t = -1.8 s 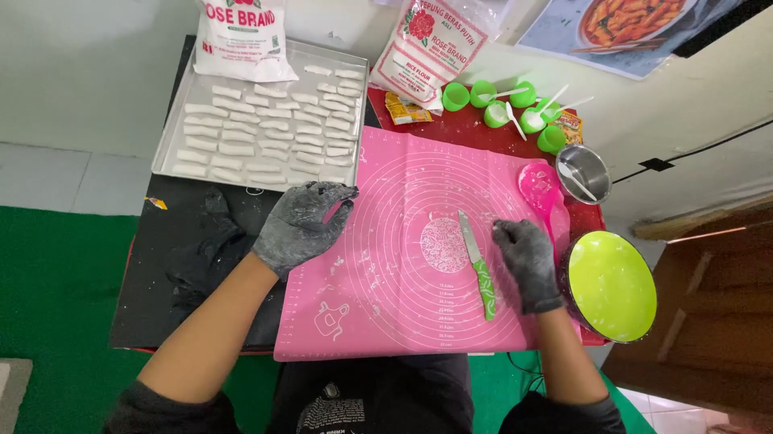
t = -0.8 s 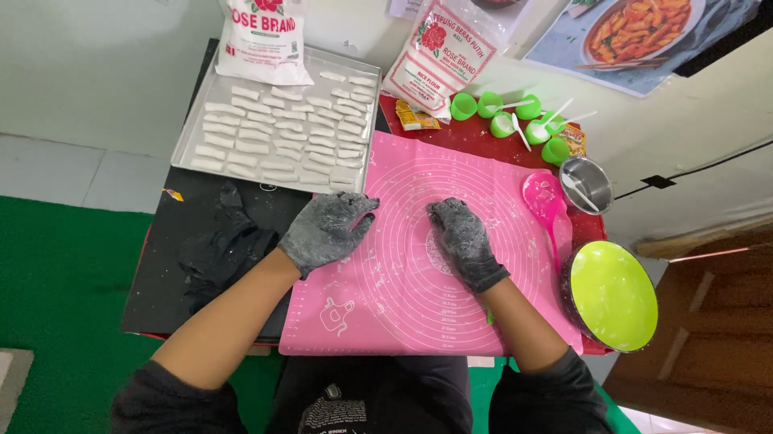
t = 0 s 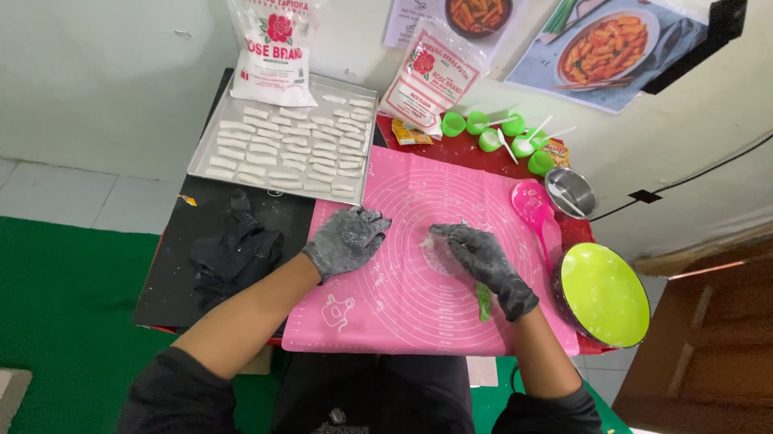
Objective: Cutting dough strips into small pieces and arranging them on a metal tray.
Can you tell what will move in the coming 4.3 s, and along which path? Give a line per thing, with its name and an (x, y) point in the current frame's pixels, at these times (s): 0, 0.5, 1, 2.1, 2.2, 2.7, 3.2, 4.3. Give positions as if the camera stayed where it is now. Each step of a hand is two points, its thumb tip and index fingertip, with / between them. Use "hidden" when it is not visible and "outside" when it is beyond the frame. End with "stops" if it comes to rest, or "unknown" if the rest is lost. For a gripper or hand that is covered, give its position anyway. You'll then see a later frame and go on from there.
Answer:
knife with green handle: (482, 289) (477, 264) (496, 259) (435, 281) (437, 283) (474, 250) (435, 181) (448, 203)
left hand: (382, 236)/(388, 224) (380, 233)/(401, 209) (403, 220)/(416, 205) (434, 246)/(426, 248) (436, 240)/(428, 248) (408, 233)/(404, 221) (381, 187)/(392, 169) (383, 175)/(406, 174)
right hand: (449, 244)/(441, 240) (461, 259)/(469, 233) (485, 253)/(495, 225) (417, 276)/(424, 262) (420, 277)/(424, 265) (471, 258)/(472, 257) (441, 189)/(422, 176) (431, 215)/(414, 202)

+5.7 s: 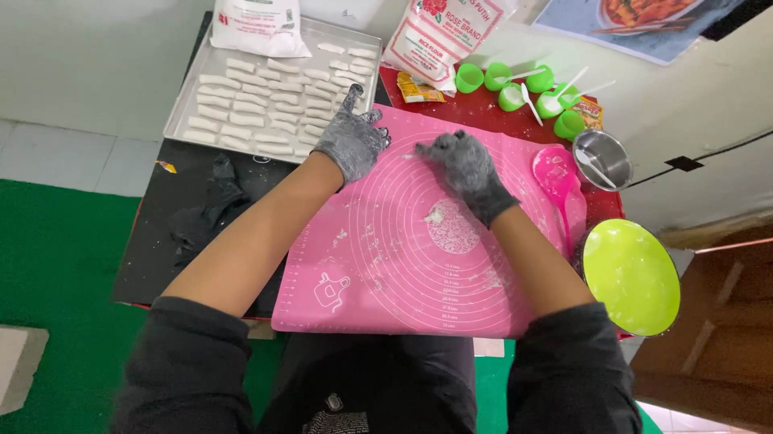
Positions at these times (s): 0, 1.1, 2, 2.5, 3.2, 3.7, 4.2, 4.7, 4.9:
knife with green handle: (425, 154) (416, 162) (381, 193) (412, 204) (442, 256) (456, 266) (477, 255) (486, 253) (458, 261)
left hand: (373, 156)/(387, 143) (374, 146)/(382, 142) (322, 197)/(346, 180) (292, 254)/(314, 236) (417, 255)/(399, 204) (465, 231)/(455, 230) (457, 205)/(456, 194) (424, 197)/(436, 175) (345, 217)/(362, 191)
right hand: (431, 160)/(417, 151) (416, 170)/(399, 163) (382, 198)/(367, 196) (420, 211)/(401, 201) (440, 243)/(443, 228) (460, 250)/(466, 235) (471, 270)/(485, 239) (486, 262)/(489, 252) (458, 267)/(462, 268)

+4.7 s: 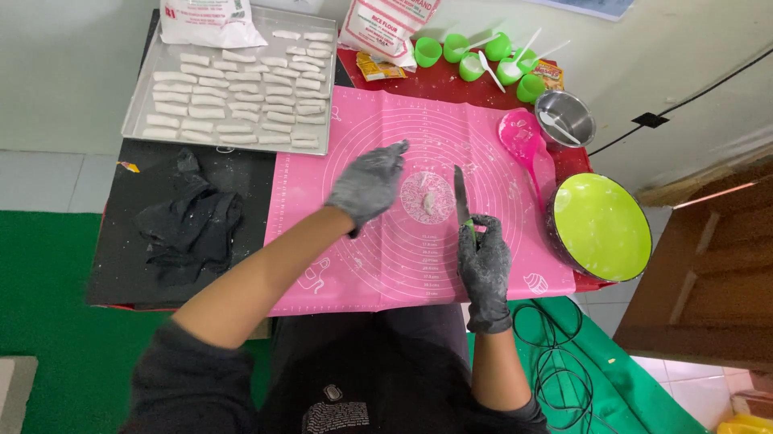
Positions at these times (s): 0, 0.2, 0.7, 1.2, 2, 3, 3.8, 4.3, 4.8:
knife with green handle: (465, 219) (439, 230) (322, 253) (333, 243) (333, 240) (370, 219) (365, 232) (418, 210) (386, 259)
left hand: (397, 170)/(408, 148) (322, 199)/(337, 172) (294, 253)/(298, 223) (304, 254)/(303, 223) (305, 256)/(296, 221) (304, 259)/(292, 220) (291, 252)/(288, 214) (290, 253)/(287, 216) (340, 241)/(319, 210)
right hand: (467, 228)/(469, 219) (440, 236)/(444, 237) (331, 275)/(328, 257) (337, 263)/(337, 245) (355, 255)/(325, 234) (374, 247)/(366, 226) (372, 254)/(368, 234) (416, 224)/(422, 221) (397, 287)/(395, 266)

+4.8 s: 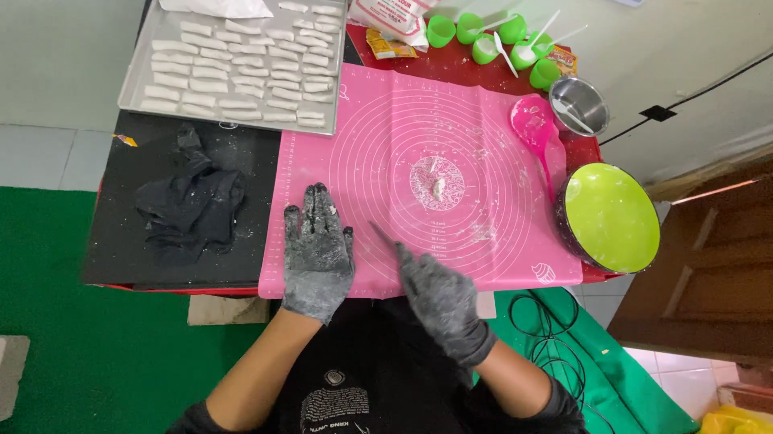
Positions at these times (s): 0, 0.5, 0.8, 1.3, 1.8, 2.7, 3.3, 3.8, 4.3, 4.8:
knife with green handle: (393, 246) (369, 267) (436, 221) (421, 270) (425, 254) (416, 207) (387, 213) (442, 219) (533, 219) (480, 159)
left hand: (346, 227)/(326, 194) (328, 239)/(323, 201) (327, 240)/(323, 199) (387, 247)/(379, 206) (385, 243)/(372, 205) (355, 228)/(337, 191) (358, 230)/(345, 191) (358, 232)/(348, 192) (391, 213)/(390, 171) (432, 121)/(455, 108)
right hand: (403, 275)/(402, 254) (383, 292)/(383, 275) (435, 246)/(445, 232) (437, 296)/(435, 279) (439, 280)/(443, 269) (418, 234)/(421, 221) (392, 243)/(395, 227) (445, 241)/(453, 240) (530, 231)/(535, 221) (487, 169)/(482, 160)

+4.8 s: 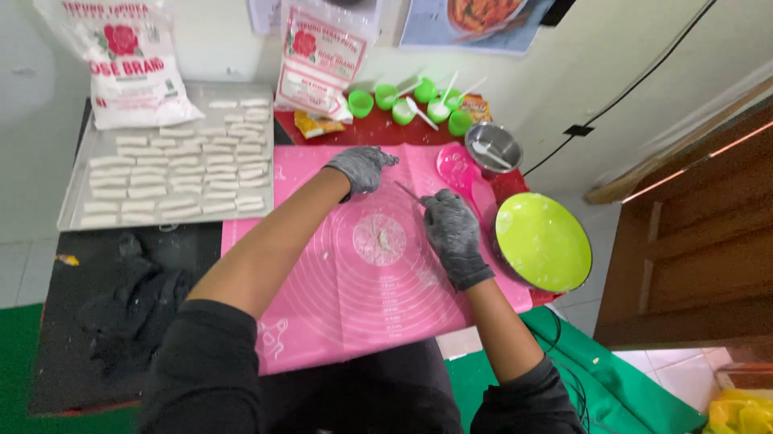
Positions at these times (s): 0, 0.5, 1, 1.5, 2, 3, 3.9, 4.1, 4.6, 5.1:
knife with green handle: (420, 201) (396, 175) (404, 206) (395, 180) (390, 177) (429, 192) (431, 226) (434, 227) (452, 207) (452, 203)
left hand: (370, 175)/(389, 159) (369, 160)/(370, 154) (372, 160)/(370, 156) (368, 161)/(371, 154) (370, 160)/(372, 155) (399, 162)/(409, 162) (418, 168)/(422, 165) (420, 168)/(424, 165) (432, 172)/(439, 171) (431, 173)/(438, 170)
right hand: (428, 210)/(422, 201) (402, 182)/(384, 172) (412, 209)/(396, 204) (389, 191)/(374, 180) (392, 183)/(377, 174) (422, 194)/(412, 188) (433, 231)/(419, 218) (440, 242)/(430, 225) (455, 220)/(450, 204) (456, 211)/(448, 197)

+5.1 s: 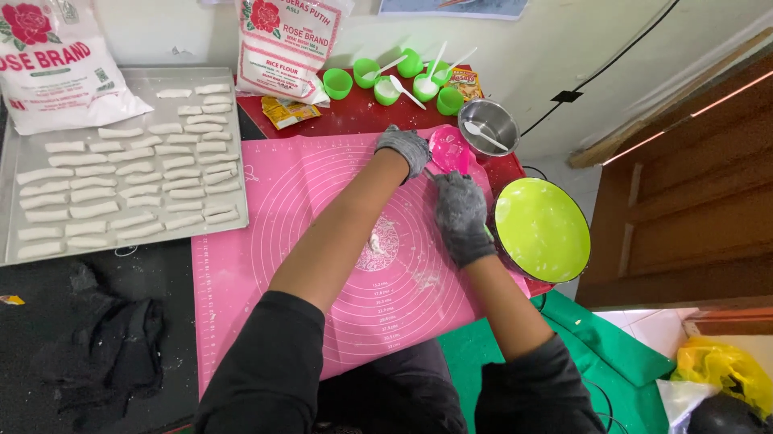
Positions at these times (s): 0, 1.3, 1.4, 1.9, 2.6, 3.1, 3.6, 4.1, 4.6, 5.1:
knife with green handle: (441, 187) (423, 226) (445, 219) (421, 239) (405, 294) (447, 256) (432, 257) (424, 264) (419, 266) (420, 270)
left hand: (418, 156)/(425, 151) (438, 176)/(437, 175) (437, 176)/(436, 175) (435, 177)/(437, 175) (462, 224)/(461, 216) (403, 257)/(414, 234) (407, 310)/(411, 270) (410, 319)/(406, 280) (410, 292)/(409, 256) (397, 284)/(412, 255)
right hand: (445, 195)/(436, 180) (430, 237)/(425, 220) (442, 226)/(439, 213) (419, 247)/(417, 234) (407, 274)/(409, 261) (454, 262)/(448, 256) (426, 229)/(423, 221) (426, 251)/(434, 237) (411, 264)/(414, 251) (413, 269)/(415, 257)

